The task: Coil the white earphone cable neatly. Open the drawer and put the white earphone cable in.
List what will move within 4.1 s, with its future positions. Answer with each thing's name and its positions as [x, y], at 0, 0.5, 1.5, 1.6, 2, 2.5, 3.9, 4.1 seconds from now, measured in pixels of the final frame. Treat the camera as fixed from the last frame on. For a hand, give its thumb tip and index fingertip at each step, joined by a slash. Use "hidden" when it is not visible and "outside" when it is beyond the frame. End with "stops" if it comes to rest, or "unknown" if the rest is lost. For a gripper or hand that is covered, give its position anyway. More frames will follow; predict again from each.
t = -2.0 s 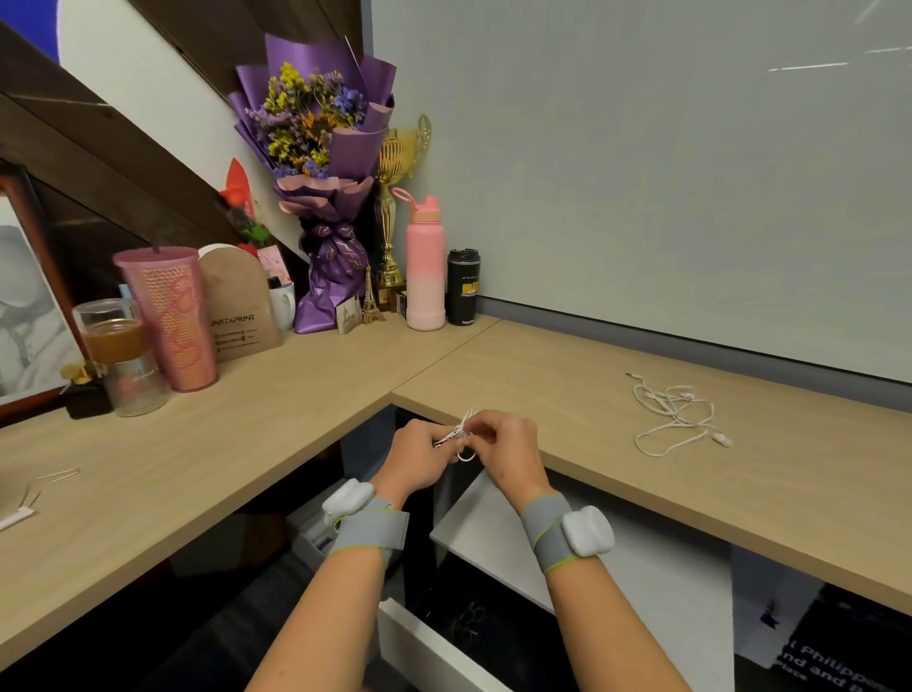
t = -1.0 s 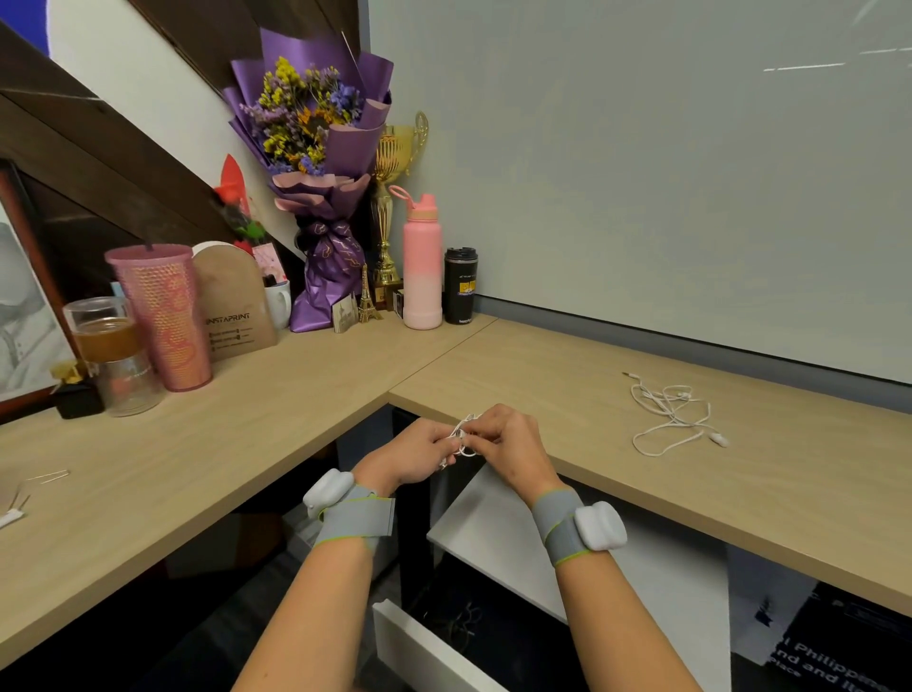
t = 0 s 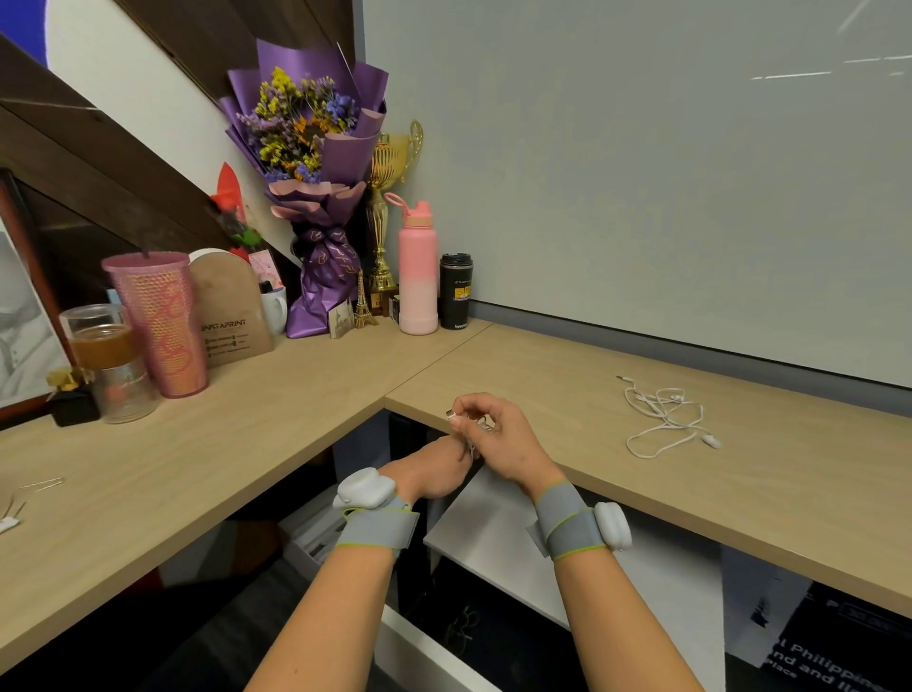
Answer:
white earphone cable: [473, 435] [469, 465] [475, 451] [473, 451] [489, 468] [480, 473] [499, 602] [487, 609]
left hand: [468, 448]/[471, 451] [466, 472]/[474, 489] [485, 465]/[485, 466] [484, 468]/[487, 470] [486, 472]/[497, 488] [473, 476]/[461, 491] [486, 593]/[494, 592] [471, 603]/[479, 604]
right hand: [450, 421]/[451, 420] [465, 446]/[462, 451] [468, 436]/[466, 433] [464, 436]/[461, 433] [481, 429]/[475, 410] [478, 486]/[463, 461] [504, 585]/[491, 596] [497, 598]/[487, 598]

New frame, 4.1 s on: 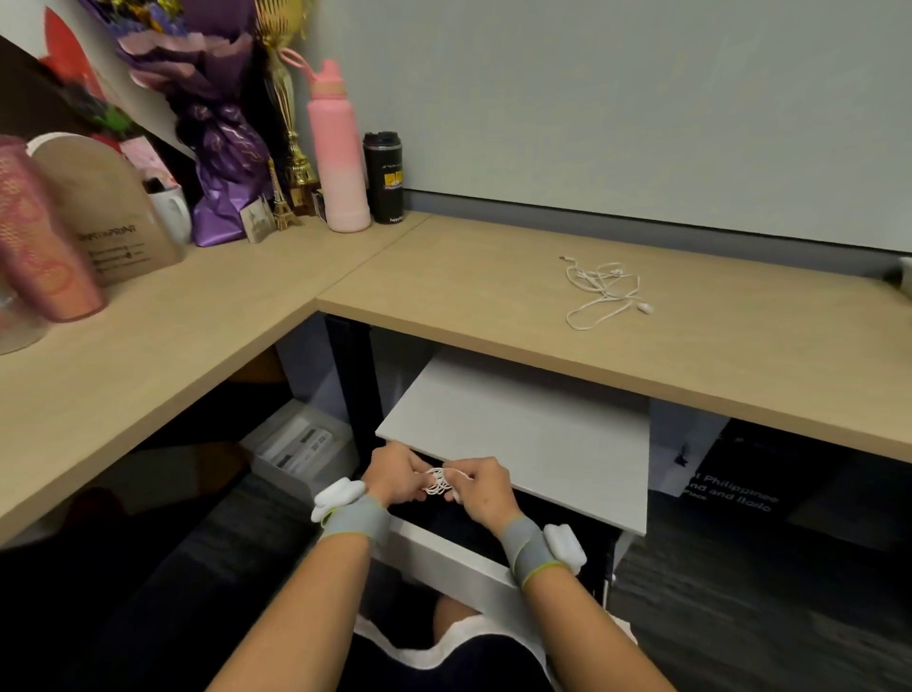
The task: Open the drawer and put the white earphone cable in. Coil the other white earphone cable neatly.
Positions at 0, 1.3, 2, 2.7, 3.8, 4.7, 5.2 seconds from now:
white earphone cable: [437, 481] [431, 531] [430, 520] stops
white earphone cable: [603, 290] [603, 290] [603, 290] [596, 285] [501, 183] [435, 211] [430, 303]
left hand: [425, 479]/[433, 479] [401, 490]/[399, 483] [403, 473]/[396, 465] [564, 318]/[570, 306] [373, 238]/[381, 249] [218, 279]/[213, 259] [377, 233]/[391, 249]
right hand: [449, 471]/[440, 473] [425, 515]/[441, 511] [432, 500]/[447, 510] [610, 307]/[601, 297] [600, 159]/[590, 155] [478, 191]/[468, 212] [393, 183]/[396, 204]

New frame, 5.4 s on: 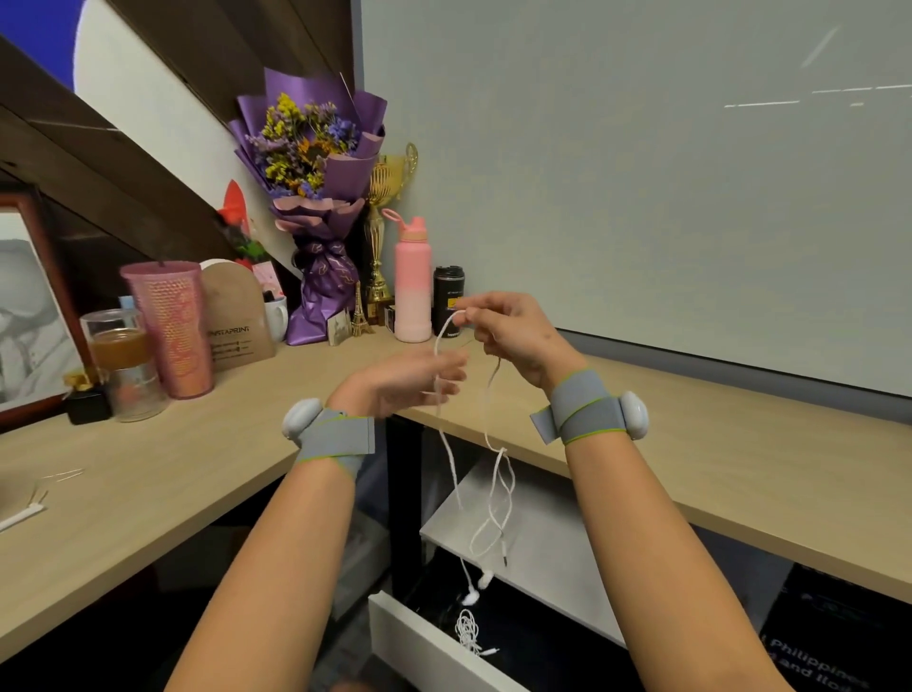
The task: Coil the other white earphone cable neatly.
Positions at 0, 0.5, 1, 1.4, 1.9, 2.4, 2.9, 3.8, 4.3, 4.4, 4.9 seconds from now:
white earphone cable: [475, 421] [453, 416] [450, 449] [462, 457] [441, 463] [396, 413] [438, 442] [468, 459] [429, 459] [426, 455] [468, 414]
left hand: [469, 356]/[472, 365] [456, 508]/[459, 524] [460, 471]/[462, 454] [478, 376]/[490, 388] [415, 357]/[427, 363] [352, 312]/[372, 320] [425, 341]/[441, 352] [466, 449]/[486, 464] [467, 403]/[469, 424] [464, 391]/[467, 412] [430, 462]/[424, 486]
right hand: [467, 313]/[453, 309] [507, 254]/[495, 241] [470, 302]/[460, 299] [451, 336]/[453, 331] [454, 557]/[457, 564] [536, 538]/[540, 539] [439, 422]/[435, 414] [491, 318]/[482, 315] [478, 339]/[474, 354] [471, 349]/[459, 394] [566, 301]/[552, 331]

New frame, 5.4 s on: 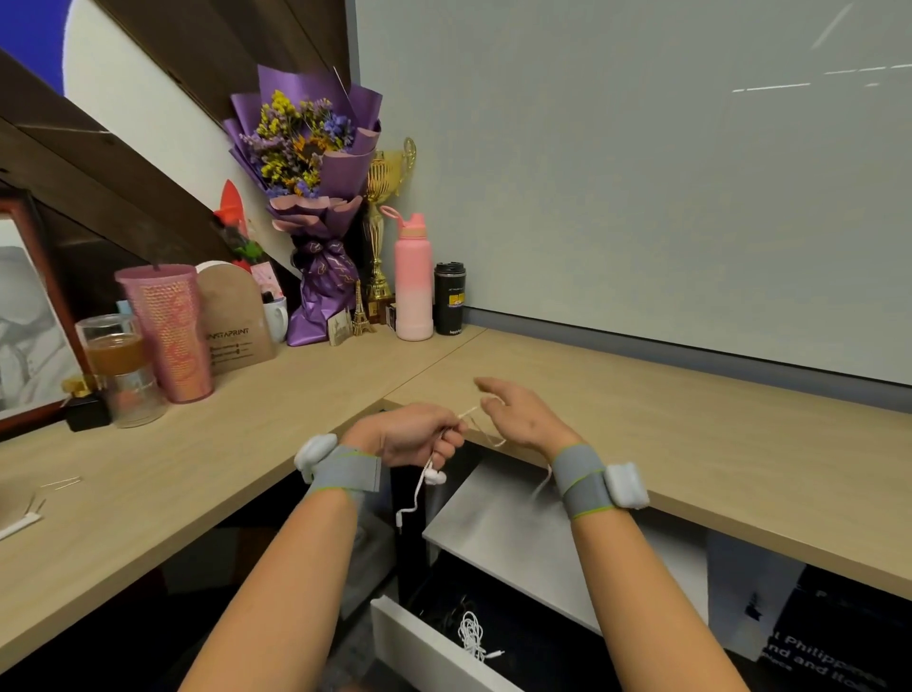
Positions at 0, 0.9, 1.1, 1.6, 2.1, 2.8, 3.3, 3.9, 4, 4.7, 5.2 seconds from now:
white earphone cable: [463, 428] [496, 433] [499, 442] [477, 473] [502, 416] [470, 435] [442, 460] [429, 412] [424, 414] [433, 433] [446, 453]
left hand: [459, 425]/[461, 428] [451, 418]/[466, 439] [445, 418]/[463, 434] [445, 407]/[454, 419] [375, 425]/[375, 431] [408, 392]/[418, 404] [432, 405]/[432, 423] [371, 386]/[387, 392] [382, 393]/[398, 399] [366, 396]/[375, 405] [455, 425]/[474, 446]
right hand: [482, 398]/[474, 385] [514, 379]/[507, 402] [535, 386]/[526, 405] [463, 392]/[448, 410] [478, 369]/[464, 391] [493, 386]/[491, 407] [481, 381]/[472, 400] [459, 399]/[453, 419] [452, 402]/[448, 421] [462, 424]/[446, 439] [448, 412]/[447, 412]

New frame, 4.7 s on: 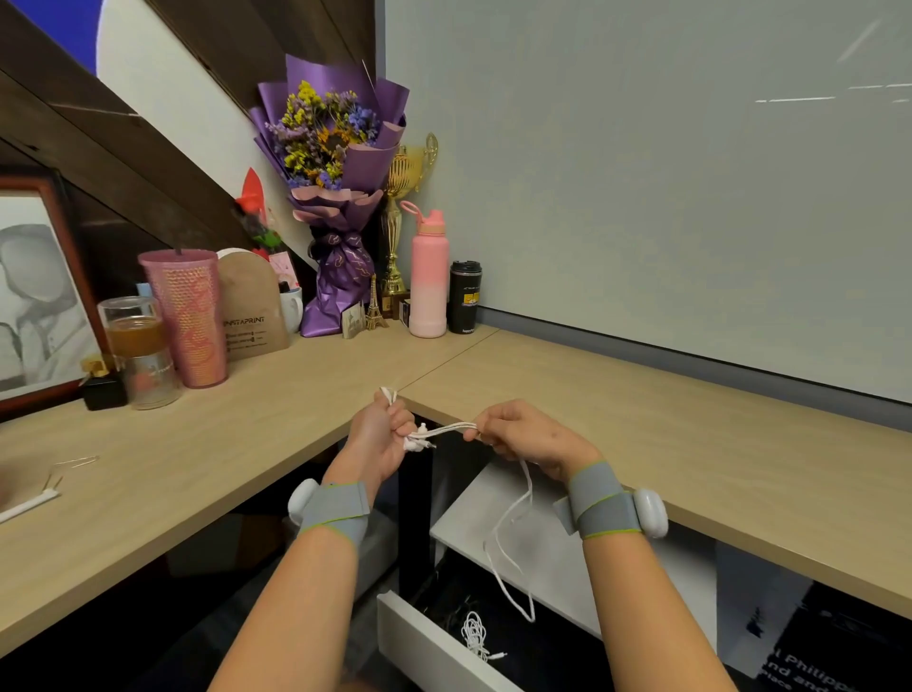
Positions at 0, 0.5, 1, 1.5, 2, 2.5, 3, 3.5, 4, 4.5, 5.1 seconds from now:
white earphone cable: [449, 431] [462, 452] [459, 440] [452, 436] [452, 432] [449, 433] [449, 439] [455, 468] [459, 458] [442, 449] [433, 448]
left hand: [383, 391]/[392, 400] [472, 425]/[490, 446] [463, 411]/[479, 415] [442, 410]/[454, 408] [445, 406]/[438, 409] [449, 411]/[452, 420] [429, 397]/[447, 406] [472, 456]/[478, 472] [475, 436]/[488, 454] [432, 421]/[453, 425] [409, 417]/[436, 424]
right hand: [479, 424]/[462, 438] [466, 411]/[464, 411] [488, 409]/[479, 414] [456, 429]/[451, 425] [458, 433]/[458, 432] [451, 448]/[472, 430] [450, 437]/[471, 439] [479, 427]/[466, 439] [476, 418]/[486, 422] [457, 443]/[453, 441] [459, 453]/[446, 451]

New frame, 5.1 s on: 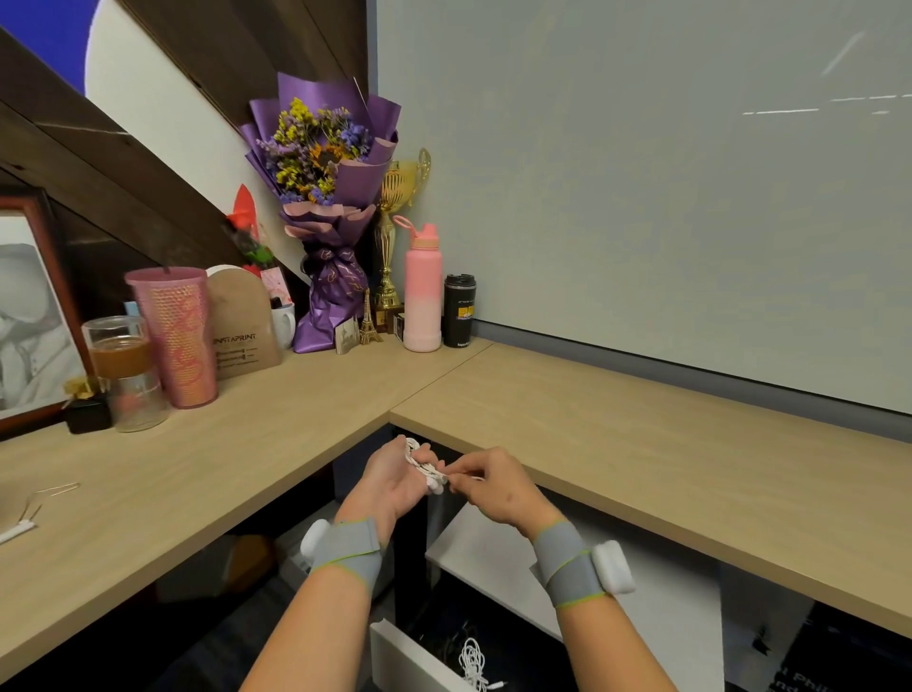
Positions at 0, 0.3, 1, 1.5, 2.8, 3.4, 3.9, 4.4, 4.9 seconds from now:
white earphone cable: [428, 469] [440, 482] [476, 496] [443, 454] [448, 481] [463, 452] [436, 417] [459, 454] [490, 446]
left hand: [402, 437]/[430, 444] [454, 466]/[458, 473] [484, 486]/[503, 503] [433, 433]/[448, 422] [464, 452]/[465, 471] [439, 459]/[454, 472] [430, 408]/[444, 433] [433, 457]/[449, 472] [469, 449]/[482, 473]
right hand: [454, 475]/[440, 473] [464, 458]/[443, 457] [473, 462]/[473, 454] [469, 456]/[480, 463] [465, 446]/[456, 447] [476, 435]/[470, 442] [453, 452]/[434, 481] [461, 428]/[457, 432] [489, 457]/[483, 459]

